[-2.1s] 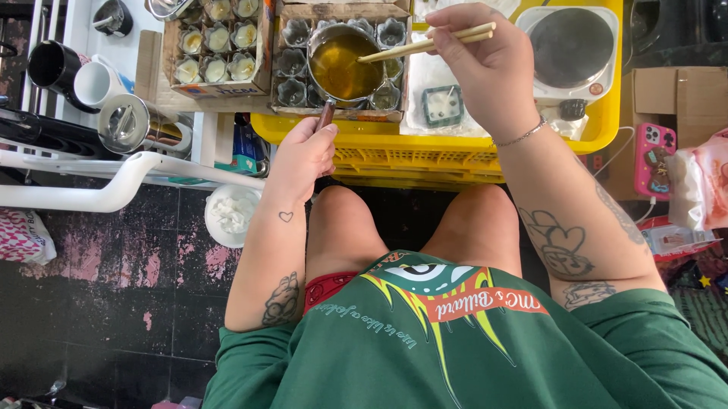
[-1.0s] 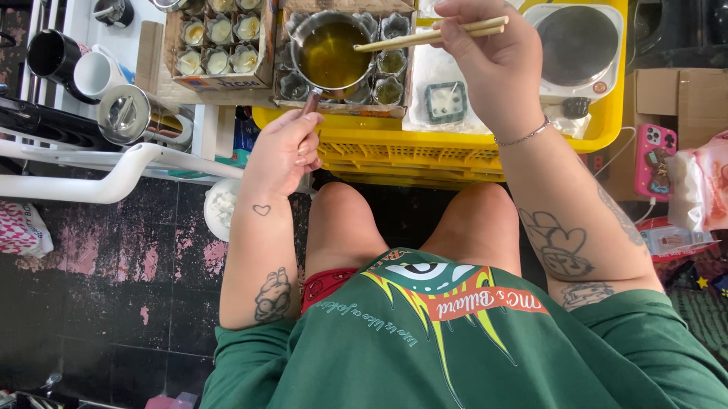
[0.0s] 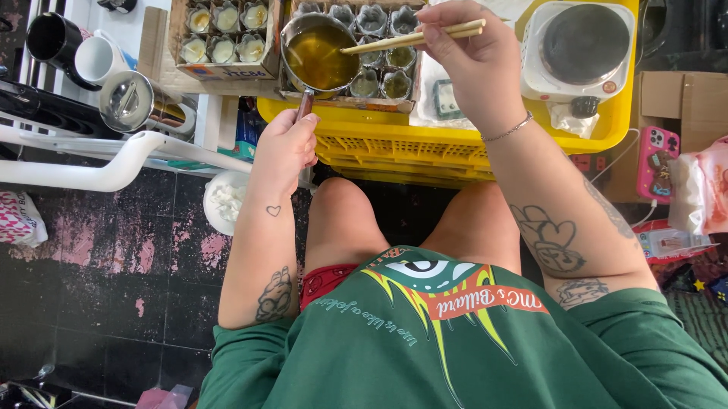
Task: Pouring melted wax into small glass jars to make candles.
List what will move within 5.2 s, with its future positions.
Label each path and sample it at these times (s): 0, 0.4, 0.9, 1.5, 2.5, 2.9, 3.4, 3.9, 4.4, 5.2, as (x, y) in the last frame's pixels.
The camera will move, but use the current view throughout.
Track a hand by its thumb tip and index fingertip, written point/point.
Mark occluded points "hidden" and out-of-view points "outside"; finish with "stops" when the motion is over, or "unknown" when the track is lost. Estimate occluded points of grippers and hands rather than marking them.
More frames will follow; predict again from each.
small steel saucepan with brown handle: (320, 55) (321, 55) (319, 55) (316, 53) (322, 51) (323, 50) (318, 49) (288, 50) (288, 47) (315, 24)
pair of wooden chopsticks: (413, 39) (412, 40) (411, 42) (412, 36) (414, 37) (413, 38) (412, 37) (371, 31) (368, 37) (398, 16)
left hand: (313, 115)/(315, 123) (312, 116)/(315, 123) (305, 113)/(313, 120) (308, 111)/(312, 119) (314, 110)/(317, 116) (315, 111)/(318, 117) (305, 108)/(312, 115) (281, 108)/(287, 115) (281, 106)/(283, 111) (310, 77)/(312, 83)
right hand: (430, 30)/(425, 19) (428, 31)/(422, 21) (429, 33)/(424, 20) (434, 27)/(428, 18) (434, 28)/(429, 19) (434, 29)/(431, 20) (433, 25)/(427, 17) (389, 24)/(388, 17) (384, 28)/(382, 19) (421, 7)/(416, 5)

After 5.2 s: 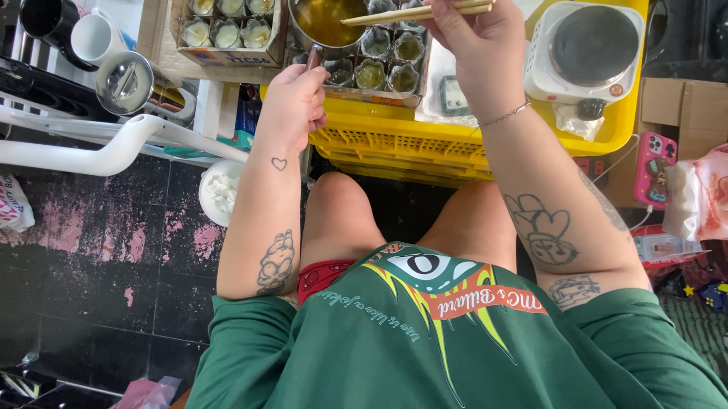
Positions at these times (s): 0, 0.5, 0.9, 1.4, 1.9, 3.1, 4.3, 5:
small steel saucepan with brown handle: (330, 16) (335, 13) (337, 13) (337, 11) (336, 4) (350, 2) (352, 1) (346, 1)
pair of wooden chopsticks: (417, 13) (424, 15) (426, 14) (426, 13) (423, 1) hidden hidden (445, 3)
left hand: (322, 70)/(323, 76) (327, 64)/(326, 74) (330, 64)/(327, 73) (326, 60)/(327, 68) (332, 43)/(331, 54) (342, 33)/(339, 44) (341, 26)/(343, 39) (339, 29)/(336, 43)
right hand: (441, 5)/(436, 3) (446, 7)/(443, 3) (448, 6)/(444, 5) (451, 4)/(447, 3) outside outside stops

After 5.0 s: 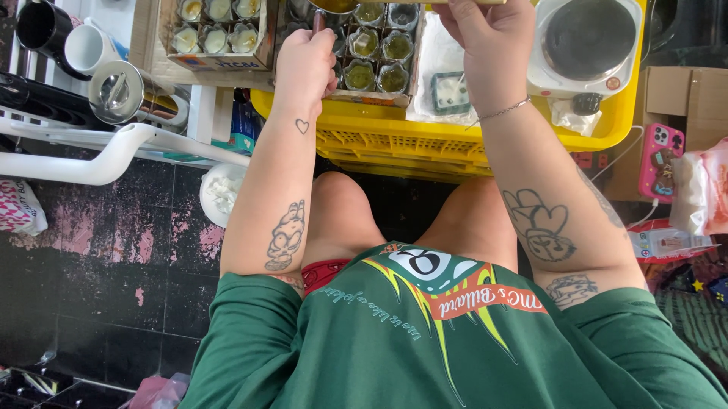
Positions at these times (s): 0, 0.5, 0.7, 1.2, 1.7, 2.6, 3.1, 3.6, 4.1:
small steel saucepan with brown handle: (334, 2) (339, 2) (355, 3) (370, 1) (373, 3) (374, 4) stops
left hand: (329, 31)/(327, 45) (326, 27)/(334, 36) (341, 29)/(340, 40) (360, 28)/(357, 42) stops

